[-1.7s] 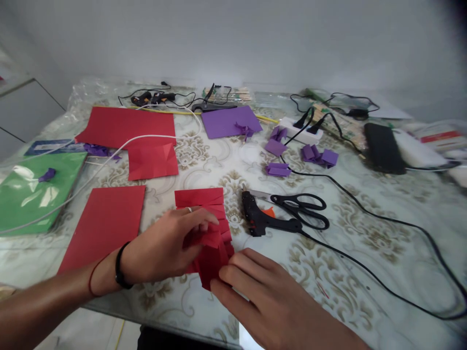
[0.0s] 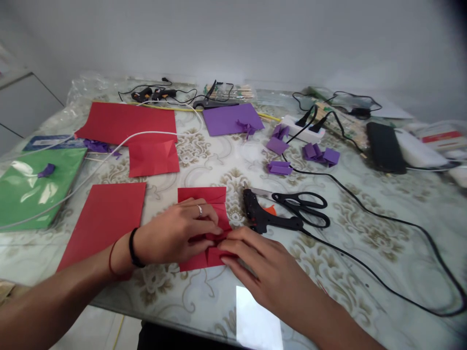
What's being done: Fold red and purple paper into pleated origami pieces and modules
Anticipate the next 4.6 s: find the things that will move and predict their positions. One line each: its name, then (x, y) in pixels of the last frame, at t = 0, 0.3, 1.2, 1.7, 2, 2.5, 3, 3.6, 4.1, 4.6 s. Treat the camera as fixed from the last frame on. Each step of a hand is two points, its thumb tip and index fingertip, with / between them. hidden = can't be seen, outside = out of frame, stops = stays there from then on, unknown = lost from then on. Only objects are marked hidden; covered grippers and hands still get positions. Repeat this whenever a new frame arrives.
small red folded paper module: (217, 249) (218, 249) (221, 240) (221, 244) (221, 248) (219, 248) (219, 240) (219, 249) stops
left hand: (215, 239)/(221, 240) (210, 238)/(217, 247) (200, 220)/(207, 222) (201, 226)/(227, 250) (205, 227)/(225, 251) (210, 234)/(217, 240) (208, 217)/(212, 223) (211, 235)/(217, 241) (196, 239)/(217, 228) (198, 235)/(216, 225)
right hand: (226, 254)/(217, 252) (225, 253)/(217, 247) (233, 252)/(229, 233) (232, 253)/(224, 233) (233, 255)/(223, 243) (229, 251)/(218, 243) (237, 260)/(225, 272) (230, 249)/(220, 241) (223, 255)/(218, 240) (225, 257)/(223, 238)

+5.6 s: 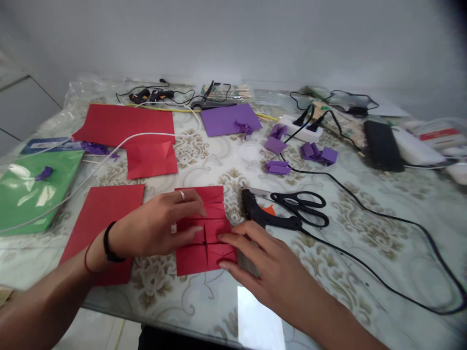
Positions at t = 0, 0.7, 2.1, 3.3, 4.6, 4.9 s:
small red folded paper module: (217, 248) (221, 264) (271, 270) stops
red and purple pleated origami piece: (204, 228) (203, 231) (212, 262) (208, 259) stops
left hand: (199, 225)/(206, 223) (195, 210)/(201, 190) (180, 213)/(172, 221) (186, 226)/(198, 229) (188, 231)/(199, 220) (196, 228)/(200, 221)
right hand: (223, 259)/(218, 240) (227, 269)/(225, 273) (278, 237)/(261, 248) (254, 247)/(241, 241) (236, 268)/(225, 248) (236, 272)/(230, 251)

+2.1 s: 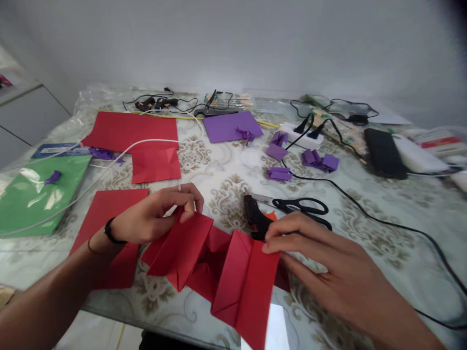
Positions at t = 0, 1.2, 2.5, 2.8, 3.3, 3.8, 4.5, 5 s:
red and purple pleated origami piece: (215, 266) (211, 264) (207, 263) (208, 264) (209, 265) (208, 265) (209, 266) (229, 275)
left hand: (184, 217)/(176, 225) (189, 230)/(201, 233) (191, 235)/(202, 225) (199, 233)/(203, 226) (200, 223)/(204, 226) (195, 219)/(204, 226) (201, 228)/(191, 230) (192, 218)/(182, 225)
right hand: (280, 243)/(264, 253) (257, 253)/(243, 246) (239, 274)/(228, 253) (239, 278)/(232, 257) (242, 304)/(233, 258) (240, 301)/(231, 256) (257, 258)/(241, 268) (294, 264)/(284, 278)

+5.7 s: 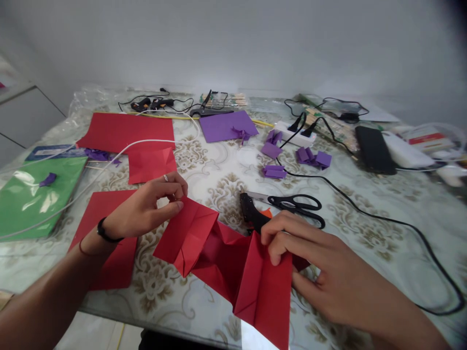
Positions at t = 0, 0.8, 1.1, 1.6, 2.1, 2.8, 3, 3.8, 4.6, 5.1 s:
left hand: (181, 202)/(174, 210) (182, 202)/(174, 211) (182, 203)/(174, 211) (184, 203)/(174, 211) (183, 204)/(174, 212) (184, 204)/(175, 212) (183, 204)/(174, 212) (184, 203)/(174, 211) (196, 225)/(198, 233) (198, 241)/(209, 242)
right hand: (291, 255)/(282, 268) (288, 257)/(282, 270) (288, 256)/(282, 271) (288, 256)/(281, 269) (288, 256)/(280, 271) (286, 256)/(281, 271) (287, 256)/(281, 272) (287, 256)/(281, 269) (268, 253)/(256, 266) (255, 258)/(240, 263)

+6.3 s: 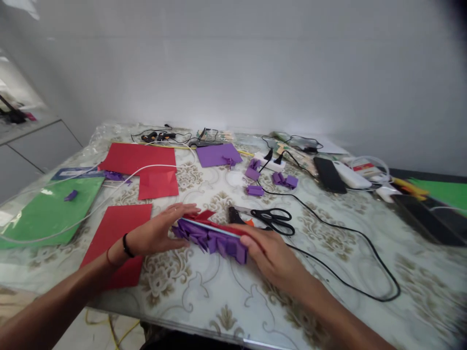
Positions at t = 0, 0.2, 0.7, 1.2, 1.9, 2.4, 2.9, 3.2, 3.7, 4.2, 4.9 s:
red and purple pleated origami piece: (212, 236) (216, 240) (203, 241) (205, 240) (206, 242) (208, 240) (211, 241) stops
left hand: (190, 246)/(199, 212) (194, 223)/(195, 200) (190, 221)/(186, 213) (178, 207)/(179, 200) (187, 221)/(187, 214) (198, 244)/(207, 222) (204, 260)/(215, 249) (198, 262)/(212, 268) (195, 266)/(212, 273) stops
right hand: (240, 235)/(225, 228) (250, 207)/(231, 216) (226, 230)/(224, 222) (238, 231)/(236, 220) (236, 234)/(233, 229) (238, 240)/(230, 234) (236, 243)/(228, 229) (237, 243)/(229, 237) (243, 232)/(236, 226) stops

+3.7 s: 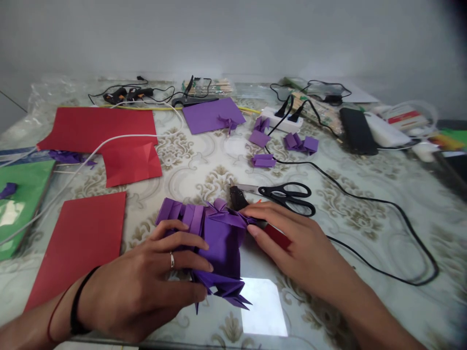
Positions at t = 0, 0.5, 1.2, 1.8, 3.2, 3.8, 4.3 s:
left hand: (182, 287)/(208, 297) (186, 288)/(208, 296) (186, 289)/(208, 295) (188, 283)/(212, 275) (181, 262)/(191, 256) (192, 286)/(193, 254) (200, 295)/(216, 238)
right hand: (250, 225)/(239, 216) (251, 221)/(239, 213) (250, 221)/(238, 212) (249, 222)/(238, 214) (247, 229)/(236, 221) (247, 232)/(234, 224) (235, 253)/(222, 241)

